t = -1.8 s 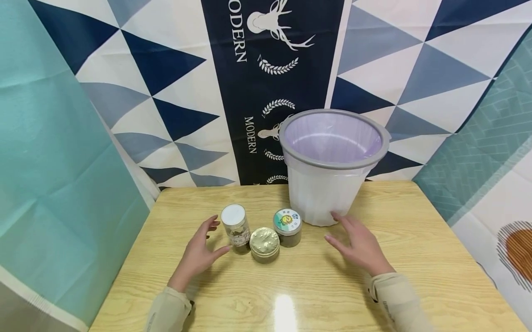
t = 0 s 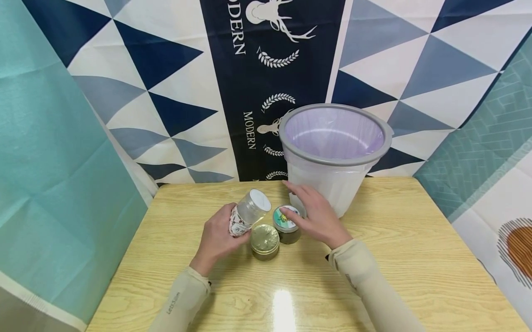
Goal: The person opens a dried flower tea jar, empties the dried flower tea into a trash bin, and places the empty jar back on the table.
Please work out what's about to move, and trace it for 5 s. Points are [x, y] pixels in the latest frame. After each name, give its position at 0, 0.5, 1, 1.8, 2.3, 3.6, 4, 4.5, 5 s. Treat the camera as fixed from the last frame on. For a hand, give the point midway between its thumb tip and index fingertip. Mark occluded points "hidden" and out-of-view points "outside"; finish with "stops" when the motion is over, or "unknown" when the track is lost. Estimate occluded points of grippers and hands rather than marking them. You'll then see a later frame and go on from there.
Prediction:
clear tea jar with floral label: [244, 217] [251, 219] [258, 219] [261, 219] [264, 218] [262, 218] [266, 220] stops
round white jar lid: [259, 201] [270, 204] [279, 206] [282, 207] [286, 207] [286, 209] [287, 208] [290, 210] [290, 211]
left hand: [253, 220] [258, 221] [264, 221] [268, 221] [270, 220] [268, 220] [272, 222] stops
right hand: [291, 196] [280, 199] [282, 203] [286, 205] [289, 206] [288, 209] [288, 203] [290, 204] [294, 206]

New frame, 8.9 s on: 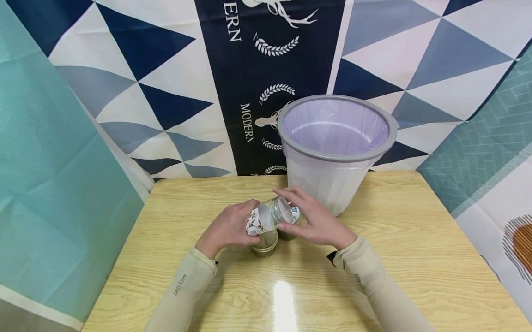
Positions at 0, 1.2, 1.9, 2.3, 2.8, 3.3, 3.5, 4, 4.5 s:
round white jar lid: [283, 210] [285, 209] [288, 213] [289, 215] [291, 216] [292, 217] [292, 218] [298, 214] [313, 214]
left hand: [269, 223] [271, 224] [272, 225] [272, 227] [274, 228] [273, 232] [273, 235] [269, 229] [268, 227]
right hand: [284, 207] [287, 205] [287, 215] [289, 219] [294, 223] [296, 226] [299, 226] [305, 218] [317, 215]

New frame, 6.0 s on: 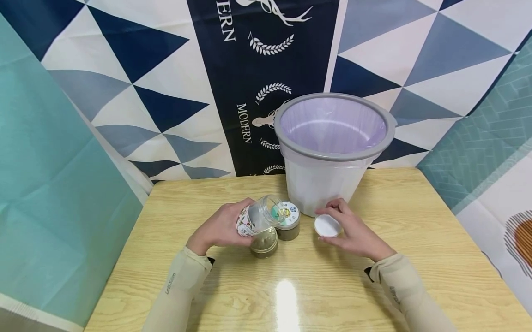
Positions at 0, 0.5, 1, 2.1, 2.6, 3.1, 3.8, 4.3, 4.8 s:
clear tea jar with floral label: [252, 219] [251, 218] [252, 219] [250, 218] [249, 212] [244, 190] [245, 141] [267, 115] [283, 96]
round white jar lid: [327, 226] [324, 234] [322, 239] stops
left hand: [265, 226] [264, 225] [264, 226] [263, 225] [262, 218] [256, 194] [253, 147] [274, 120] [289, 97]
right hand: [327, 227] [325, 235] [323, 242] [323, 244] [323, 229] [351, 179] [347, 156] stops

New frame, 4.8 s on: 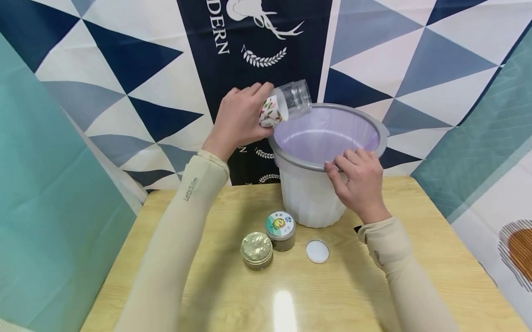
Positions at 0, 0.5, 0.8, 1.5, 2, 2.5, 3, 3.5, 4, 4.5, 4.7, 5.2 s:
clear tea jar with floral label: [276, 107] [279, 102] [283, 99] [282, 95] [283, 95] [284, 93] [286, 91] [287, 91] [287, 91] [288, 89] [292, 89] [295, 87]
dark dried flower tea: hidden hidden hidden [300, 111] [301, 112] [304, 113] [305, 113] [308, 116] [316, 134] [318, 141] hidden hidden
left hand: [282, 109] [286, 100] [290, 96] [292, 86] [291, 84] [297, 82] [300, 78] [302, 81] [303, 81] [306, 78] [310, 78] [314, 80]

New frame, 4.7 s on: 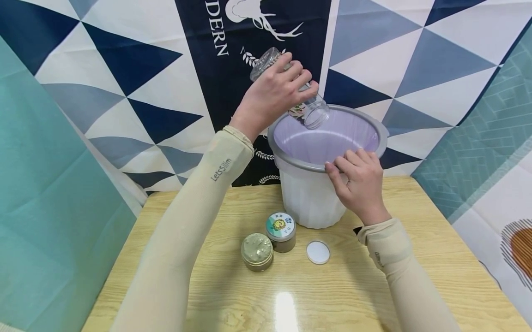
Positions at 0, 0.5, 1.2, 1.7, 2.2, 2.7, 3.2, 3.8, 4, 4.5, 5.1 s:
clear tea jar with floral label: [291, 89] [294, 88] [300, 89] [301, 89] [297, 93] [282, 102] [263, 99] [210, 131] [208, 140] [210, 148] [216, 166]
left hand: [309, 78] [313, 80] [322, 82] [322, 83] [316, 85] [290, 90] [268, 94] [224, 131] [221, 140] [224, 150] [230, 167]
right hand: [341, 168] [342, 169] [342, 169] [342, 167] [342, 167] [342, 167] [343, 167] [342, 167] [342, 166] [334, 161] [236, 173]

